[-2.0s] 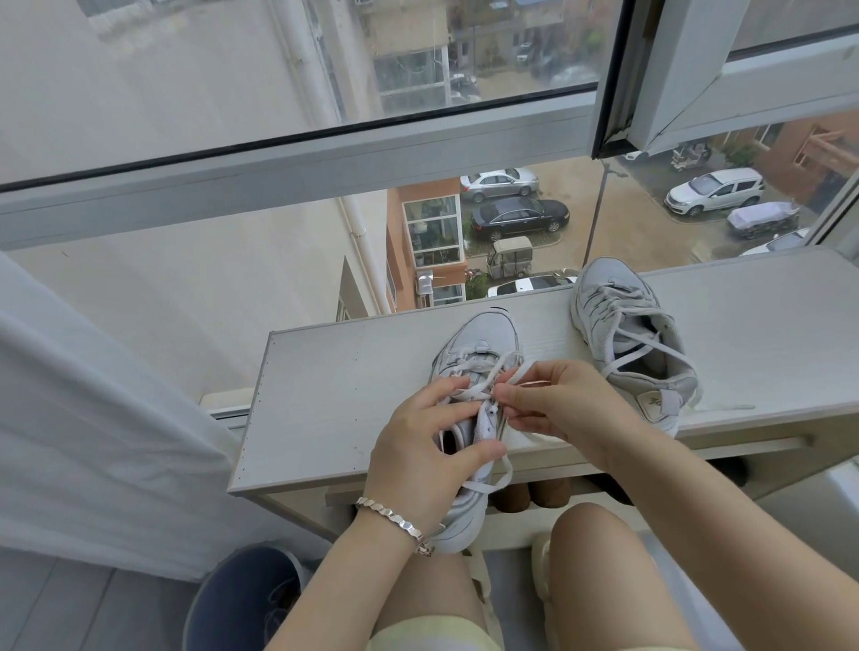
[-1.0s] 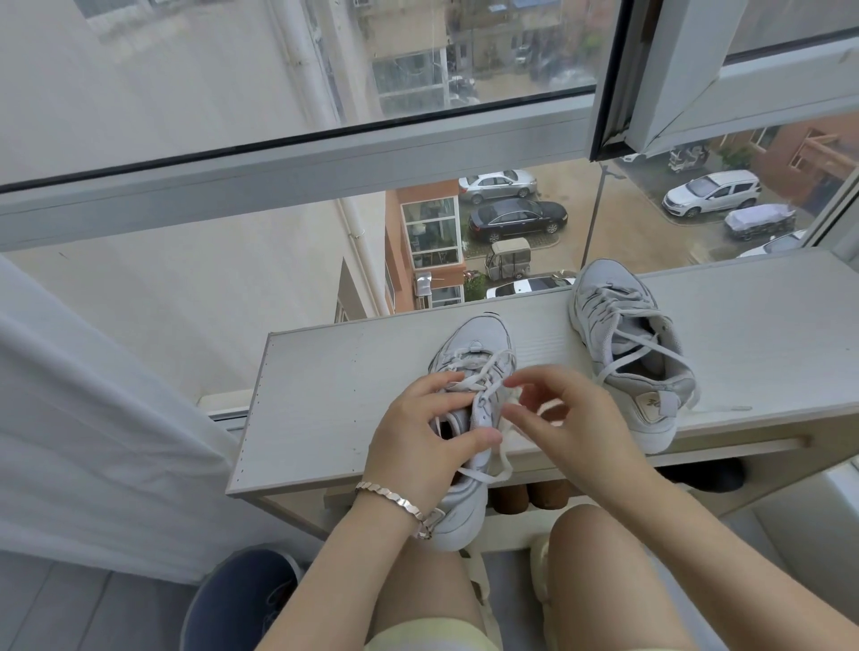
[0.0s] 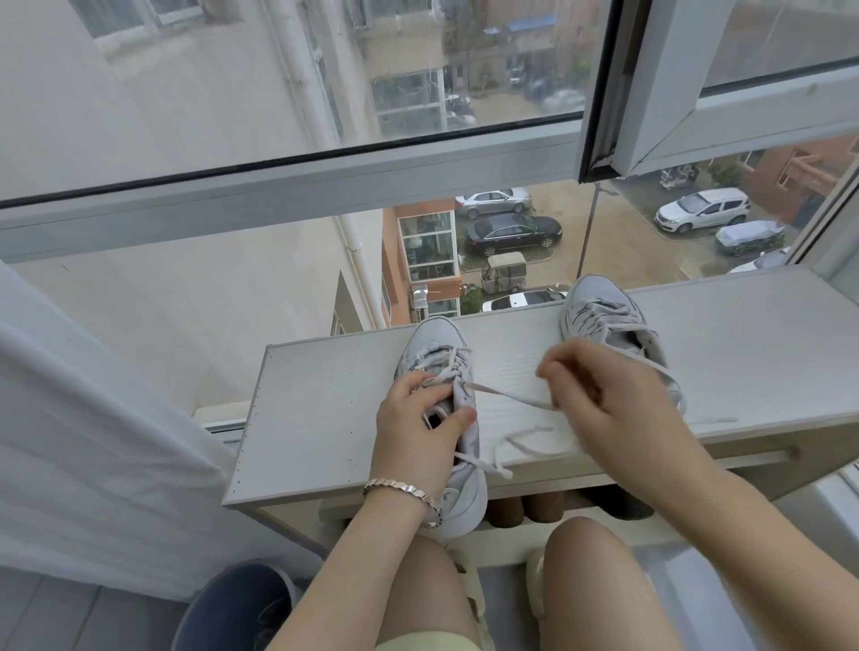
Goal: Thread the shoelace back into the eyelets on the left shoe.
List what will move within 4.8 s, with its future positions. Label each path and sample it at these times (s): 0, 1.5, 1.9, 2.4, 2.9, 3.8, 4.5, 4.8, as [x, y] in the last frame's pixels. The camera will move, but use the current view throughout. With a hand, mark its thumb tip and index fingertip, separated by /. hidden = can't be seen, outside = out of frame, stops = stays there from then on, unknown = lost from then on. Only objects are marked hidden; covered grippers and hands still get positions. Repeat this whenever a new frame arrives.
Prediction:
white sneaker: [443, 419] [442, 413] [449, 416] [456, 437] stops
white shoelace: [466, 385] [448, 381] [435, 388] [443, 407] [445, 408] [453, 426] [450, 421] [441, 403]
left hand: [468, 401]/[462, 378] [421, 407]/[418, 392] [433, 402]/[429, 392] [436, 416]/[431, 408] [435, 425]/[428, 416] [438, 449]/[438, 437] [437, 421]/[431, 423] [436, 417]/[441, 401]
right hand: [538, 360]/[528, 378] [493, 373]/[483, 380] [434, 365]/[424, 365] [429, 384]/[420, 399] [433, 383]/[424, 405] [435, 400]/[425, 413] [427, 403]/[419, 414] [436, 435]/[442, 417]

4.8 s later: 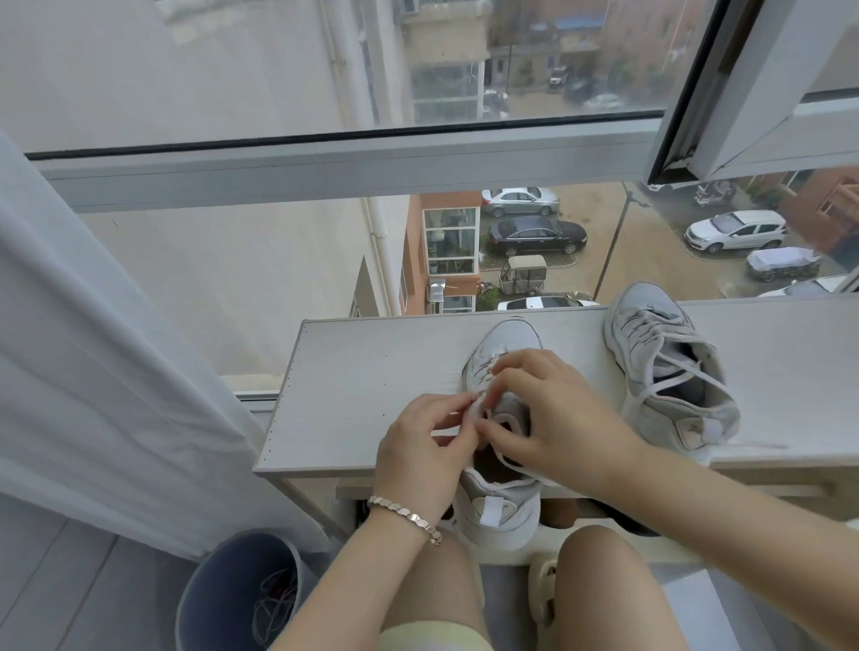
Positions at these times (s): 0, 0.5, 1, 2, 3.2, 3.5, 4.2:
white sneaker: [502, 428] [503, 427] [503, 431] [512, 408] [507, 412] [521, 414] [521, 414]
white shoelace: [486, 395] [494, 389] [490, 392] [521, 387] [519, 372] [586, 350] [558, 364]
left hand: [480, 408]/[487, 392] [484, 407]/[491, 397] [491, 401]/[492, 406] [469, 375]/[463, 361] [464, 384]/[470, 363] [577, 358]/[592, 374] [538, 342]/[546, 342]
right hand: [480, 426]/[486, 409] [495, 421]/[501, 426] [515, 397]/[500, 401] [702, 353]/[708, 396] [687, 296]/[681, 326] [626, 330]/[606, 343] [580, 425]/[580, 434]

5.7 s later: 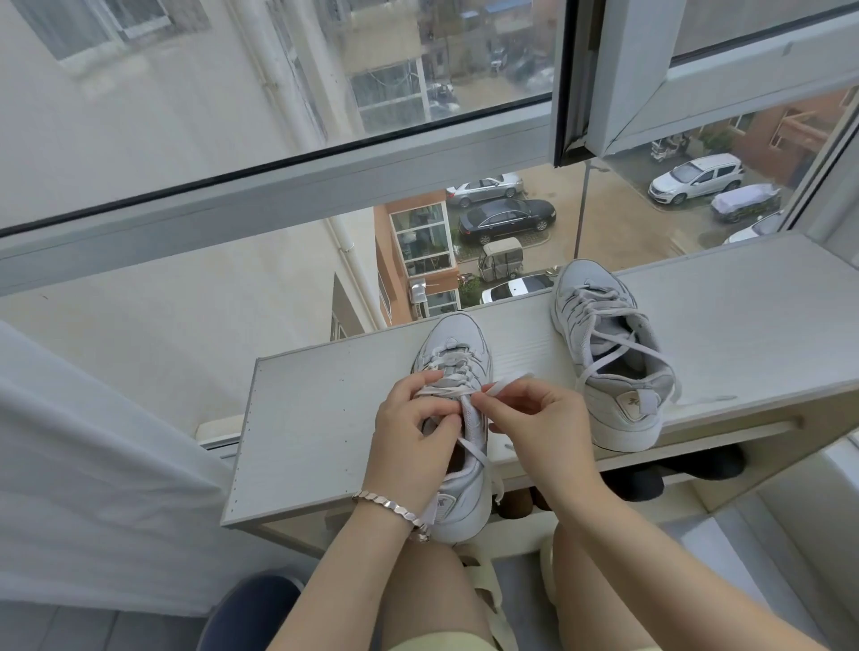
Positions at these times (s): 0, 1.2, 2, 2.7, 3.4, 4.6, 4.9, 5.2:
white sneaker: [455, 423] [436, 435] [455, 439] [443, 433] [440, 431] [423, 430] [414, 429] [412, 427]
white shoelace: [463, 389] [442, 390] [459, 380] [446, 394] [440, 392] [436, 404] stops
left hand: [457, 411]/[475, 410] [436, 394]/[440, 379] [434, 389]/[430, 367] [430, 397]/[445, 363] [425, 370]/[419, 371] [442, 395]/[409, 372] [451, 406]/[421, 379] [445, 418]/[426, 369]
right hand: [469, 396]/[477, 402] [454, 399]/[444, 393] [517, 360]/[516, 379] [561, 360]/[567, 401] [428, 364]/[446, 366] [394, 384]/[415, 389] [415, 384]/[446, 387] [425, 382]/[445, 390]

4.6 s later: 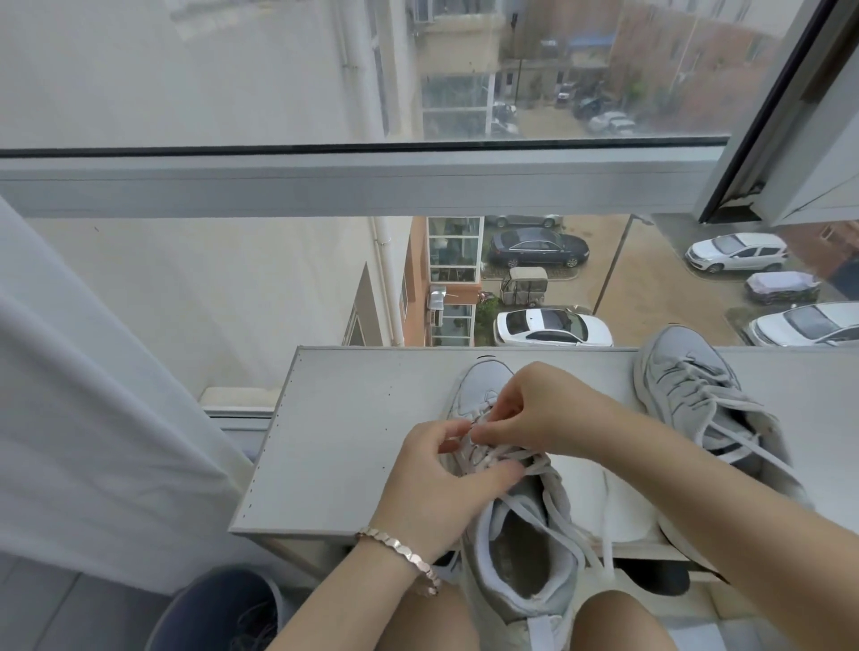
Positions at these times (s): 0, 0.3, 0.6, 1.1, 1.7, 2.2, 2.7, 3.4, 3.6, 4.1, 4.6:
white shoelace: [505, 459] [501, 458] [503, 458] [510, 454] [511, 457] [510, 457] [523, 459] [527, 470] [521, 470] [518, 464] [502, 461]
left hand: [522, 455]/[480, 414] [536, 474]/[495, 426] [535, 492]/[499, 414] [499, 462]/[483, 411] [500, 467]/[484, 414] [492, 468]/[486, 417] [528, 421]/[536, 424] [523, 439]/[523, 448] [510, 437]/[513, 443] [502, 441]/[486, 421] [519, 477]/[501, 455]
right hand: [462, 423]/[481, 434] [482, 428]/[518, 441] [492, 427]/[516, 444] [541, 404]/[542, 417] [512, 436]/[516, 441] [530, 435]/[538, 450] [523, 477]/[549, 449] [537, 476]/[546, 461] [530, 470]/[541, 457] [539, 473]/[549, 454] [496, 436]/[504, 447]

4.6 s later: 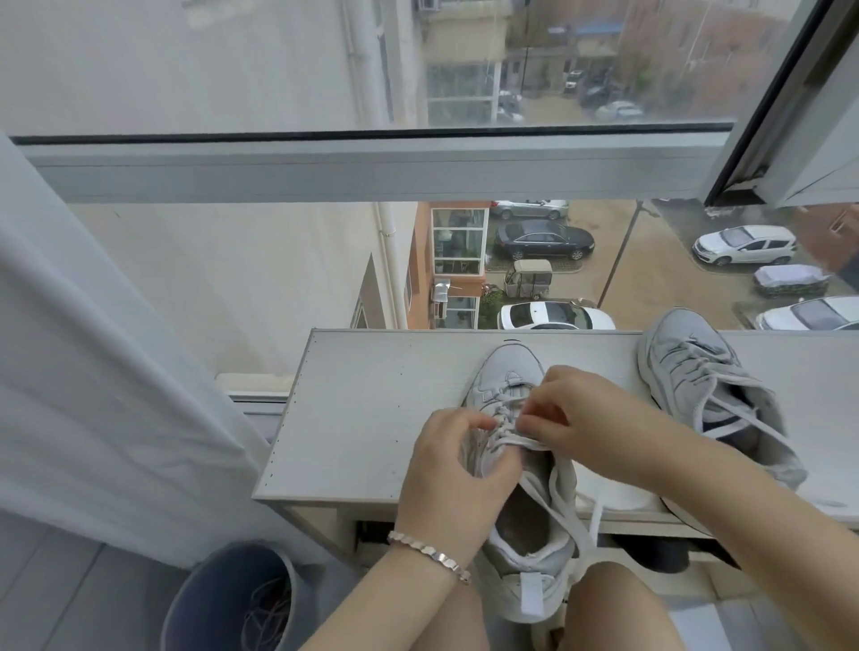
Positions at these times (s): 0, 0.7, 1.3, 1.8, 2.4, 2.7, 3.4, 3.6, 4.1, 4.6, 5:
white sneaker: [518, 474] [517, 474] [523, 477] [524, 478] [526, 478] [523, 477] [519, 478] [519, 478] [523, 484] [530, 484] [533, 483]
white shoelace: [511, 434] [504, 434] [526, 437] [531, 438] [530, 438] [527, 438] [507, 436] [506, 437] [523, 450] [543, 448] [552, 449]
left hand: [528, 447]/[511, 427] [510, 453]/[504, 438] [518, 434]/[534, 415] [533, 430]/[528, 419] [520, 407]/[538, 420] [514, 407]/[520, 411] [502, 439]/[504, 432] [521, 458]/[509, 426] [508, 461]/[510, 439] [554, 414]/[540, 428] [564, 443]/[561, 440]
right hand: [505, 411]/[513, 422] [495, 422]/[498, 434] [534, 460]/[551, 448] [538, 460]/[558, 456] [545, 458]/[557, 461] [543, 460]/[558, 462] [488, 435]/[510, 456] [493, 438]/[511, 459] [549, 463]/[566, 485] [546, 477]/[563, 465] [545, 477]/[562, 466]

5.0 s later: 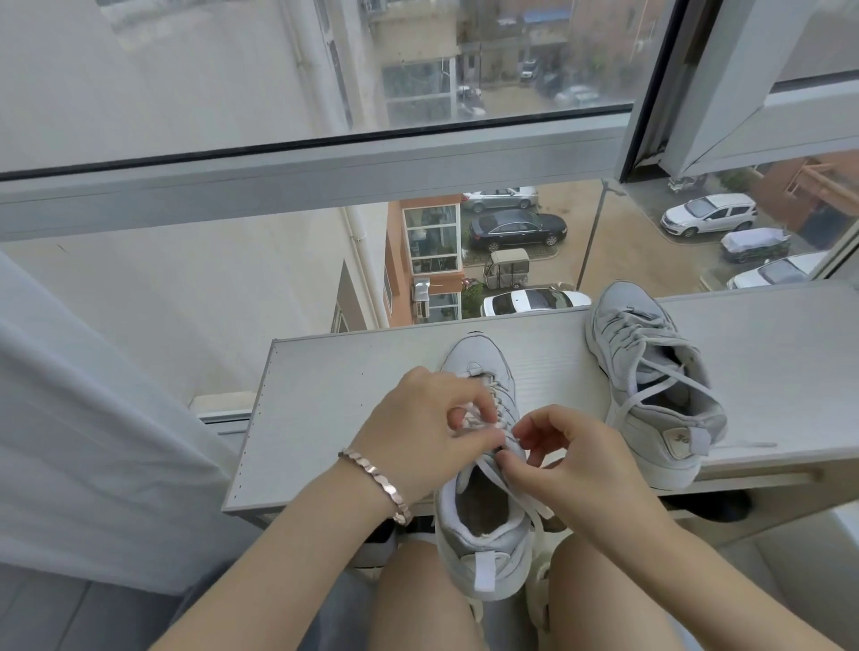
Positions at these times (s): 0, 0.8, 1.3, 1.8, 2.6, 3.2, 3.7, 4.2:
white shoelace: [494, 424] [474, 420] [481, 425] [486, 429] [486, 428] [474, 425] [471, 428] [478, 425]
left hand: [506, 418]/[503, 416] [446, 389]/[472, 394] [474, 435]/[471, 425] [489, 421]/[492, 422] [462, 410]/[492, 399] [463, 430]/[464, 418] [456, 408]/[470, 407] [479, 401]/[478, 414]
right hand: [493, 452]/[508, 439] [500, 451]/[513, 452] [511, 444]/[517, 428] [516, 450]/[514, 437] [500, 442]/[501, 433] [500, 440]/[517, 451] [474, 404]/[478, 410] [484, 399]/[481, 405]

